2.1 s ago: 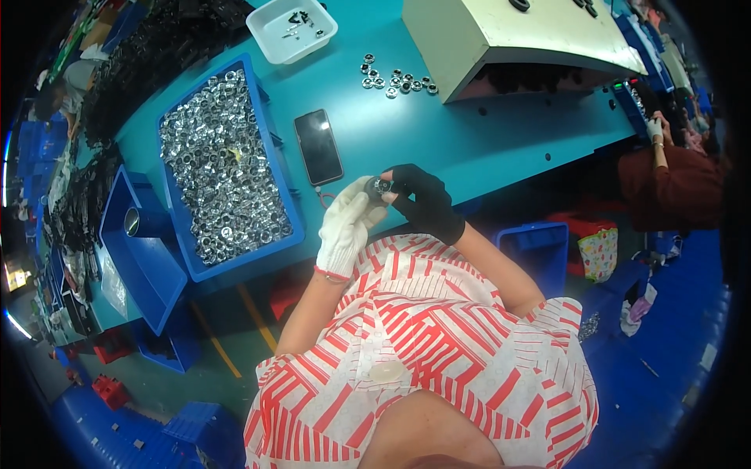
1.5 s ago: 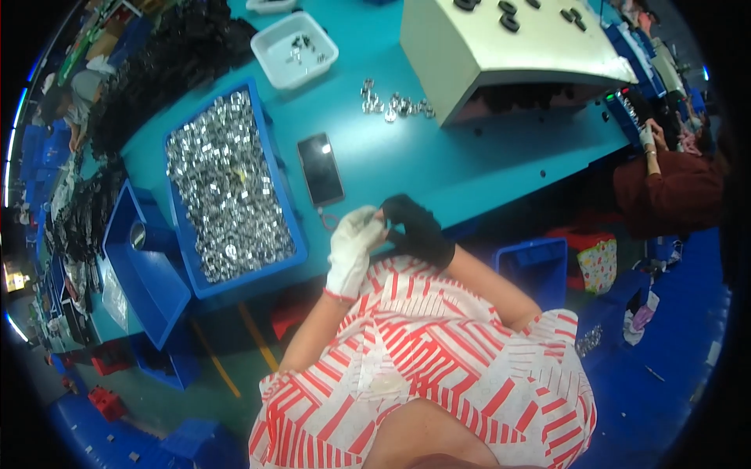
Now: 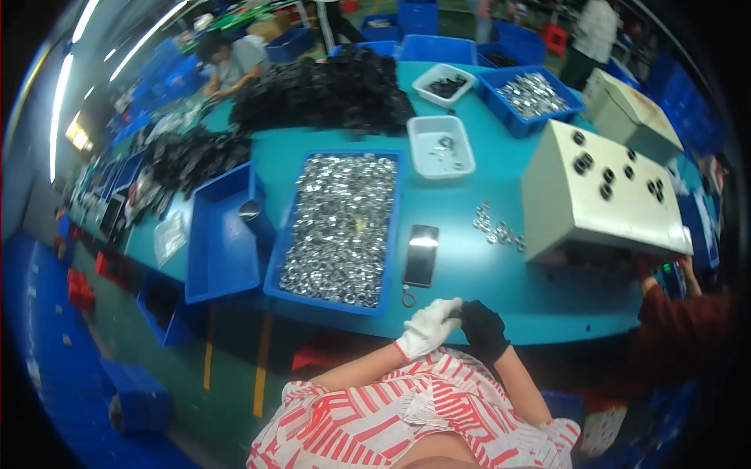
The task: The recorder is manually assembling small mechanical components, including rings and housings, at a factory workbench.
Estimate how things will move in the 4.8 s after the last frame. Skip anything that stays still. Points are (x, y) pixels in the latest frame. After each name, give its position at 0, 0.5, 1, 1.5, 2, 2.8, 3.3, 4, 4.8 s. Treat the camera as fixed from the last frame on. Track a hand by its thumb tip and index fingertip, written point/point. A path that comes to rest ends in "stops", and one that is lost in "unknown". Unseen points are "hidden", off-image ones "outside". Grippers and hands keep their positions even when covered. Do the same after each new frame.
black rubber ring: (456, 312) (456, 304) (454, 297) (453, 299) (449, 301) (453, 308) (454, 308) (455, 316) (455, 315)
chrome wheel hub: hidden hidden (451, 294) (454, 300) (450, 299) hidden hidden (455, 315) (456, 315)
left hand: (460, 319)/(460, 300) (461, 309)/(458, 296) (456, 296)/(463, 295) (454, 301)/(459, 294) (451, 302)/(452, 295) (456, 310)/(458, 300) (460, 315)/(458, 297) (457, 318)/(457, 302) (461, 321)/(464, 306)
right hand: (463, 322)/(464, 309) (462, 313)/(464, 302) (463, 302)/(465, 290) (459, 314)/(464, 295) (455, 315)/(459, 298) (453, 321)/(458, 304) (452, 324)/(461, 305) stops

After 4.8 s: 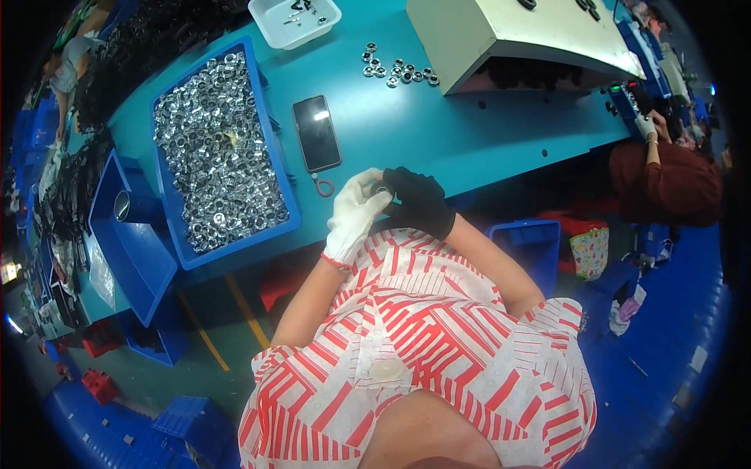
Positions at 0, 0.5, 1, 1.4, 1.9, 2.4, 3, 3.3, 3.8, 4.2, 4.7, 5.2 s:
black rubber ring: (381, 189) (377, 192) (382, 189) (396, 188) (431, 228) hidden hidden hidden hidden hidden hidden hidden
chrome wheel hub: (383, 189) (377, 191) (382, 188) (397, 188) (430, 226) hidden hidden hidden hidden hidden hidden hidden
black rubber ring: hidden hidden hidden hidden hidden hidden hidden hidden (434, 161) (408, 175) (391, 182) (372, 193)
chrome wheel hub: (397, 72) (397, 72) (397, 72) (397, 72) (397, 72) (399, 81) (407, 121) stops
left hand: (391, 194)/(387, 175) (385, 196)/(376, 172) (377, 186)/(378, 172) (380, 186)/(389, 182) (374, 200)/(375, 195) (360, 208)/(360, 202) (381, 199)/(380, 196) (390, 198)/(389, 194) (398, 176)/(399, 171) (381, 181)/(384, 176) (379, 185)/(383, 175) (373, 195)/(372, 181)
right hand: (383, 205)/(384, 179) (386, 212)/(382, 183) (382, 205)/(382, 177) (395, 203)/(402, 185) (431, 225)/(440, 214) (394, 106)/(397, 90) (457, 94)/(459, 93) (467, 93)/(471, 89) (452, 161)/(430, 150) (422, 177)/(403, 165) (399, 199)/(395, 164) (399, 164)/(397, 151)

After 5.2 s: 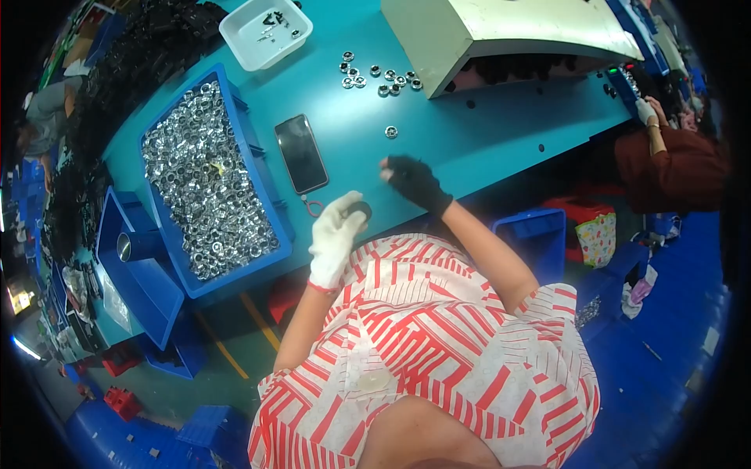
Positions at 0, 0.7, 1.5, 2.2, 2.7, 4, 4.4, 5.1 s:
black rubber ring: (360, 212) (352, 201) (363, 210) (370, 212) (373, 206) (359, 194) (366, 208) (362, 208)
chrome wheel hub: (391, 131) (359, 202) (362, 212) (369, 216) hidden (357, 196) (364, 210) (363, 211)
left hand: (361, 215)/(359, 199) (346, 208)/(350, 192) (370, 218)/(357, 196) (378, 217)/(365, 197) (379, 210)/(371, 198) (344, 196)/(357, 184) (358, 207)/(365, 190) (362, 210)/(362, 197)
right hand: (386, 177)/(384, 164) (365, 213)/(366, 194) (367, 222)/(368, 210) (383, 218)/(372, 197) (382, 213)/(379, 198) (363, 210)/(362, 180) (373, 223)/(362, 193) (370, 224)/(361, 197)

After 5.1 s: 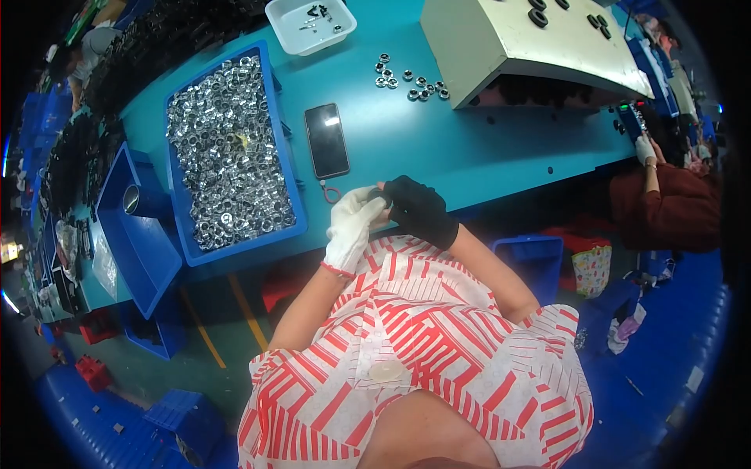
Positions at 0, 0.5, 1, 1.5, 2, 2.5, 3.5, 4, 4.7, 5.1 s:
left hand: (381, 200)/(381, 189) (388, 208)/(382, 188) (381, 211)/(367, 179) (372, 205)/(371, 187) (379, 207)/(379, 192) (382, 210)/(381, 196) (383, 210)/(377, 189) (376, 201)/(377, 187) (380, 202)/(380, 189) (370, 205)/(378, 193)
right hand: (387, 214)/(383, 186) (392, 201)/(386, 189) (388, 208)/(383, 195) (391, 216)/(385, 197) (390, 213)/(384, 189) (384, 223)/(381, 202) (390, 200)/(384, 195) (392, 194)/(384, 194) (390, 198)/(384, 194) (391, 218)/(387, 190)

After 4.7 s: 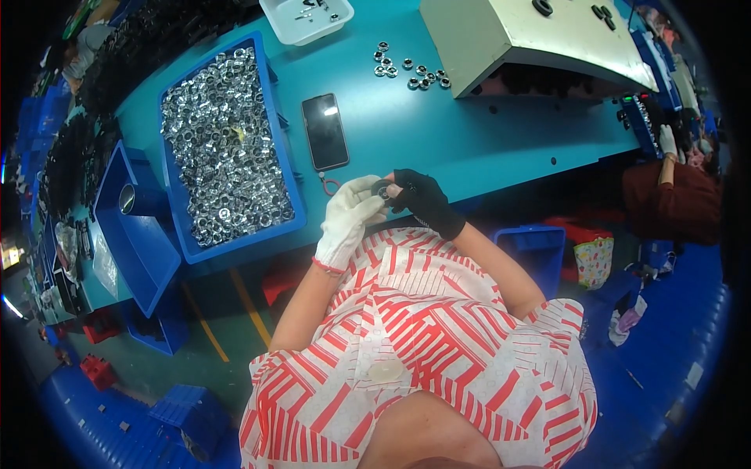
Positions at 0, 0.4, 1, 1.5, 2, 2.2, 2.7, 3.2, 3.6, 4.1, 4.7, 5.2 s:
black rubber ring: (384, 191) (383, 195) (452, 228) hidden hidden hidden hidden hidden hidden hidden hidden hidden
chrome wheel hub: (384, 192) (383, 196) (451, 226) hidden hidden hidden hidden hidden hidden hidden hidden hidden
black rubber ring: hidden hidden hidden hidden hidden hidden (416, 171) (392, 190) (385, 189) (392, 195) (389, 188) (373, 187)
left hand: (380, 194)/(380, 180) (371, 197)/(378, 185) (391, 212)/(389, 203) (395, 212)/(390, 204) (391, 206)/(387, 198) (385, 209)/(382, 202) (406, 173)/(409, 163) (382, 191)/(388, 178) (384, 197)/(367, 173) (384, 194)/(385, 180) (380, 193)/(386, 179) (388, 195)/(378, 172)
right hand: (391, 190)/(385, 185) (393, 211)/(388, 182) (444, 232)/(448, 219) (465, 214)/(472, 204) (474, 89)/(476, 82) (468, 106)/(469, 104) (414, 193)/(419, 158) (397, 207)/(398, 168) (395, 207)/(390, 176) (393, 212)/(394, 175) (393, 207)/(392, 175) (385, 200)/(381, 179)

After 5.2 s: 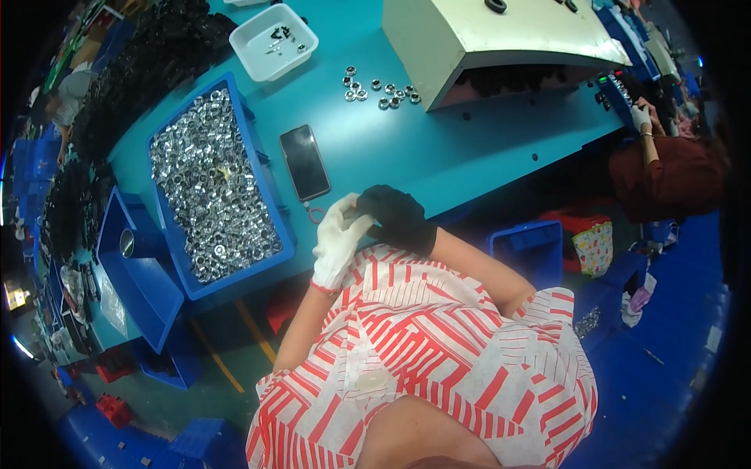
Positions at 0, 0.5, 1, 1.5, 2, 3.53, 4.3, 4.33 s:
black rubber ring: (356, 212) (330, 220) (346, 211) (354, 217) (369, 224) (358, 204) (369, 214) (369, 213)
chrome wheel hub: (394, 102) (394, 110) (409, 139) (374, 194) hidden hidden (368, 212) (368, 213)
left hand: (370, 218)/(359, 196) (328, 221)/(331, 202) (340, 215)/(346, 194) (354, 220)/(354, 203) (370, 221)/(367, 206) (354, 201)/(358, 197) (370, 218)/(369, 205) (368, 218)/(369, 204)
right hand: (369, 223)/(362, 203) (398, 112)/(395, 99) (413, 137)/(413, 133) (379, 201)/(377, 187) (375, 234)/(370, 219) (370, 216)/(365, 188) (375, 229)/(371, 205) (375, 228)/(370, 203)

